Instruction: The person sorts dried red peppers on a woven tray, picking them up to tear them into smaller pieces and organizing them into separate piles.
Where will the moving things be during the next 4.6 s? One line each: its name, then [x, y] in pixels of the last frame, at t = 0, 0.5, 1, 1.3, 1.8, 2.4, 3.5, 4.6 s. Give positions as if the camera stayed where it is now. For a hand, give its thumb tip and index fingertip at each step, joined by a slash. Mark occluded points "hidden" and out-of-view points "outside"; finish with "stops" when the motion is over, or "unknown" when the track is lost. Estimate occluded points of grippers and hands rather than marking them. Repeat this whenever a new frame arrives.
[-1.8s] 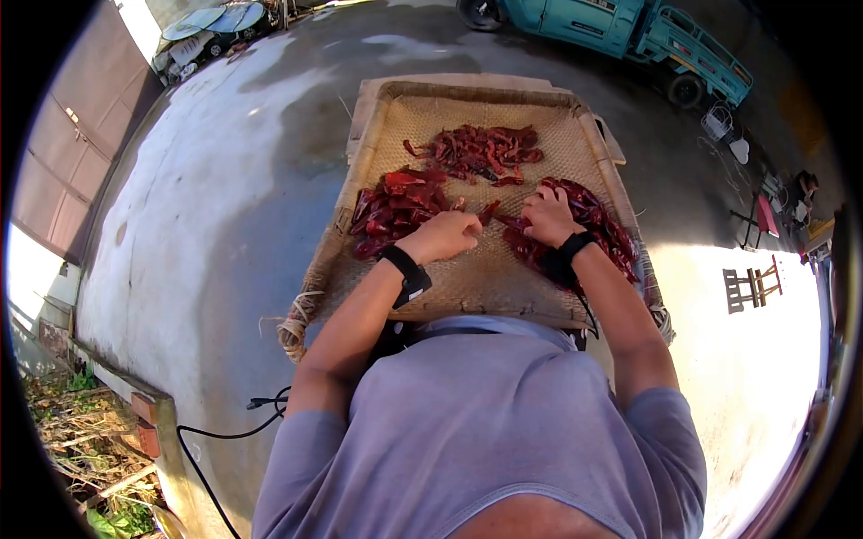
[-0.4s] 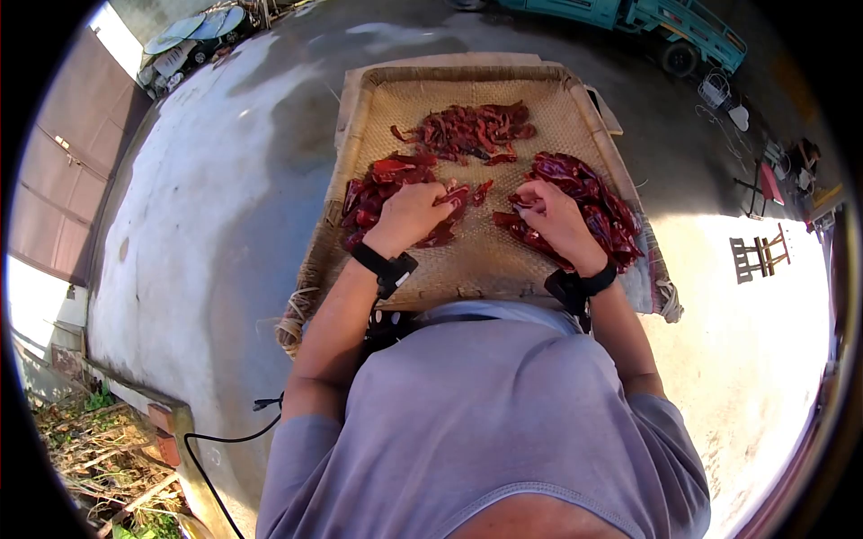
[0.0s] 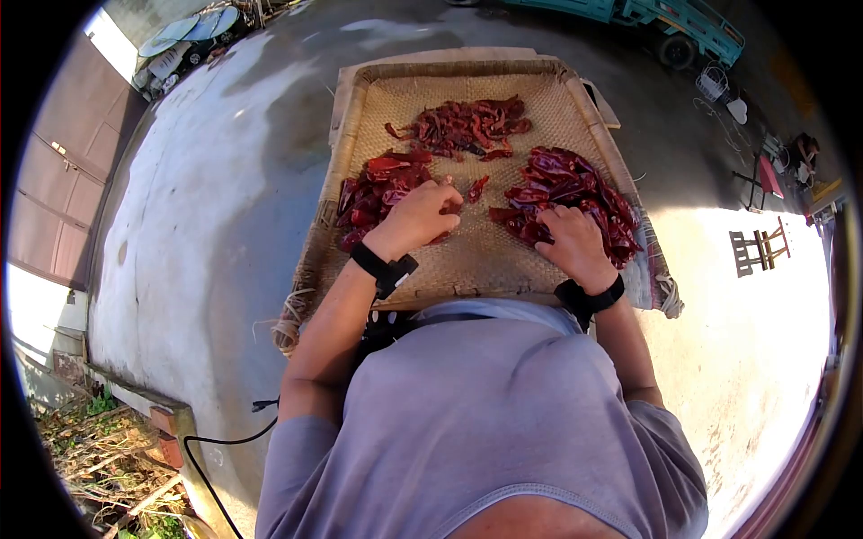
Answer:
dark red dried pepper: hidden [487, 235] [429, 232] hidden hidden hidden hidden hidden
left hand: [454, 220]/[453, 203] [478, 220]/[474, 212] [432, 217]/[431, 201] [476, 228]/[481, 205] [411, 186]/[407, 183] [421, 219]/[422, 211] [410, 189]/[401, 171] [440, 196]/[436, 182]
right hand: [543, 245]/[543, 222] [520, 230]/[525, 209] [534, 241]/[529, 220] [523, 232]/[519, 205] [512, 227]/[502, 213] [507, 212]/[499, 198] [507, 195]/[503, 176] [512, 231]/[507, 210]

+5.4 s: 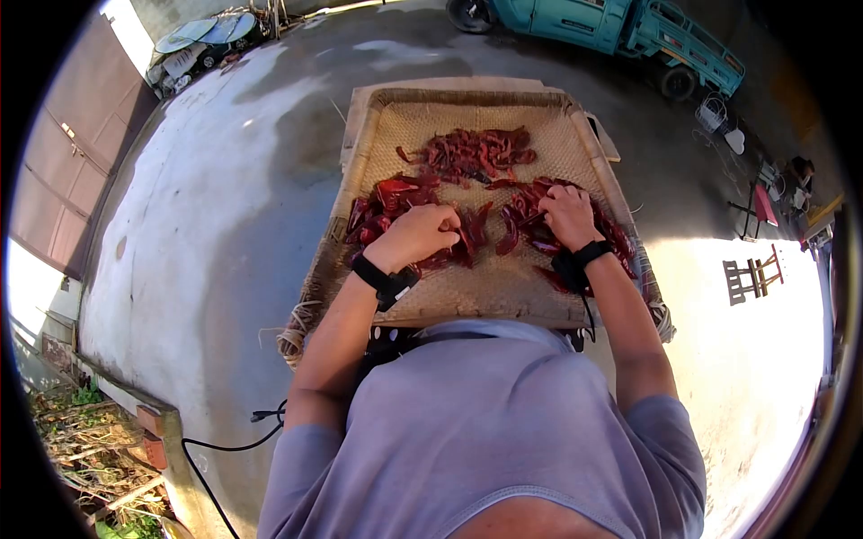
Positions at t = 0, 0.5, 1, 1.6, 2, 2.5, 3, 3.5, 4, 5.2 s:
slender dried red pepper: hidden hidden hidden hidden [505, 221] [433, 227] hidden hidden hidden hidden
left hand: [454, 239]/[452, 226] [480, 209]/[470, 199] [382, 218]/[374, 209] [391, 252]/[384, 250] [448, 237]/[450, 222] [423, 233]/[419, 220] [485, 270]/[495, 249] [423, 242]/[422, 235] [445, 229]/[447, 214] [461, 224]/[461, 210]
right hand: [551, 211]/[543, 206] [492, 231]/[490, 227] [517, 237]/[510, 234] [528, 224]/[525, 207] [519, 225]/[514, 215] [561, 262]/[561, 247] [566, 277]/[564, 270] [520, 270]/[517, 257] [494, 263]/[483, 244] [496, 241]/[493, 228]

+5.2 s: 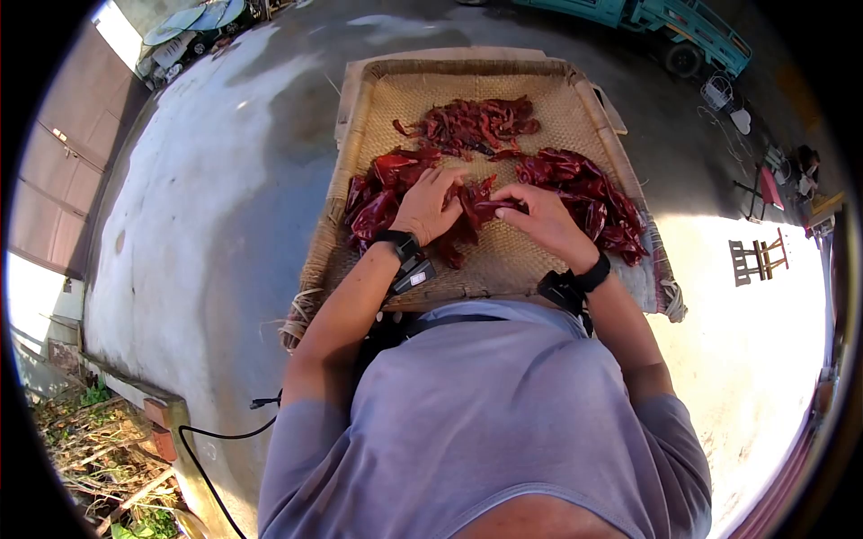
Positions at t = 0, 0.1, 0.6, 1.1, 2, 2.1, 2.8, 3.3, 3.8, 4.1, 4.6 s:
glossy dried red pepper: [494, 206] [476, 199] [456, 195] hidden hidden hidden hidden hidden hidden hidden hidden
large dried red pepper: hidden hidden hidden hidden [546, 219] [546, 219] [520, 202] [481, 217] [471, 193] [444, 180] hidden
left hand: [463, 197]/[463, 182] [461, 196]/[459, 184] [441, 191]/[441, 185] [425, 194]/[439, 184] [458, 194]/[456, 173] [458, 197]/[457, 175] [467, 204]/[465, 177] [460, 194]/[460, 192] [461, 201]/[452, 194] [440, 191]/[438, 164] [439, 199]/[451, 189]
right hand: [501, 214]/[498, 201] [476, 205]/[473, 194] [475, 203]/[469, 193] [564, 197]/[560, 194] [563, 234]/[556, 213] [557, 242]/[551, 216] [535, 216]/[525, 193] [487, 194]/[481, 181] [491, 192]/[485, 186] [477, 221]/[473, 209] [539, 180]/[537, 164]

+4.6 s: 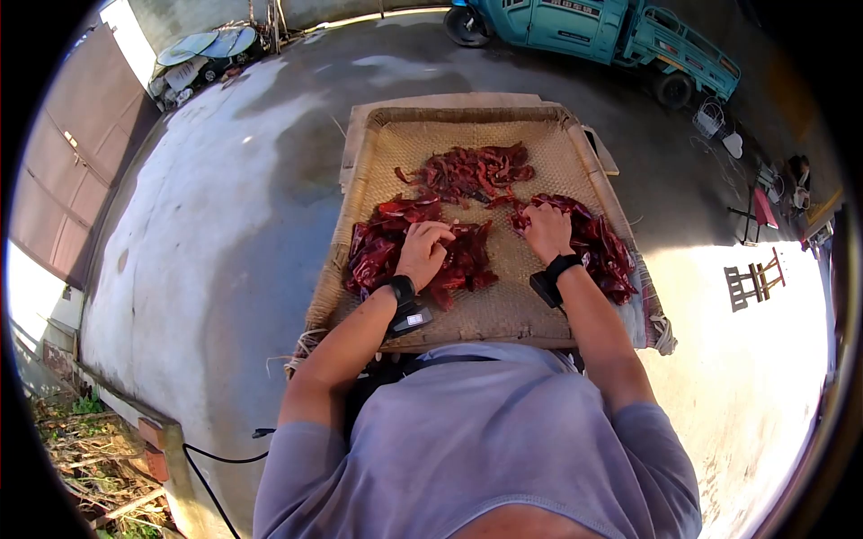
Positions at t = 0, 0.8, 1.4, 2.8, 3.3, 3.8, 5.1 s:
wide dried red pepper: hidden hidden hidden [537, 207] [449, 217] [463, 221] hidden
left hand: [437, 246]/[448, 237] [447, 236]/[436, 221] [445, 234]/[439, 213] [446, 236]/[441, 221] [446, 232]/[432, 202] [446, 237]/[437, 208] [449, 234]/[441, 214]
right hand: [532, 226]/[530, 211] [522, 231]/[518, 217] [495, 212]/[490, 197] [549, 212]/[545, 206] [468, 211]/[463, 204] [477, 226]/[474, 213] [461, 237]/[461, 228]

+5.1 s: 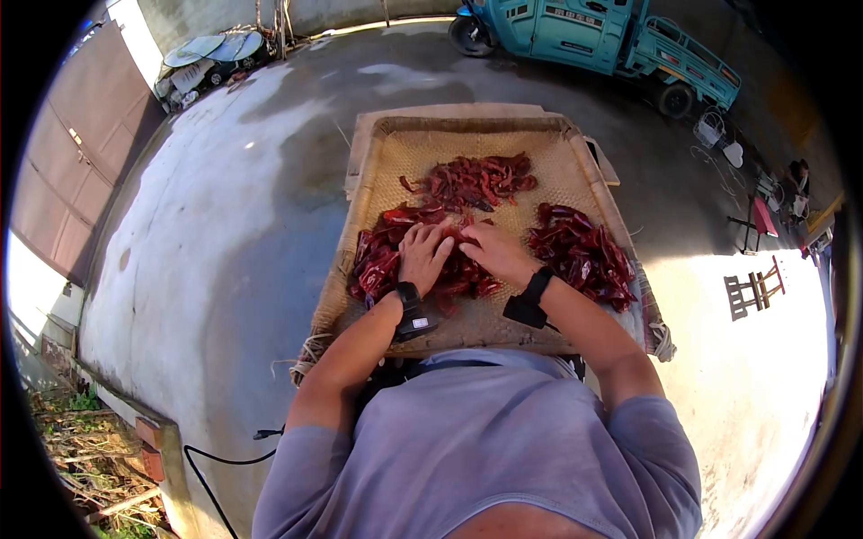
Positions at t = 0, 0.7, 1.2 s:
small dark dried pepper: hidden [533, 210] [481, 203]
left hand: [453, 242]/[445, 222] [455, 250]/[453, 239] [455, 243]/[450, 225]
right hand: [465, 245]/[465, 236] [541, 222]/[535, 198] [477, 212]/[486, 194]

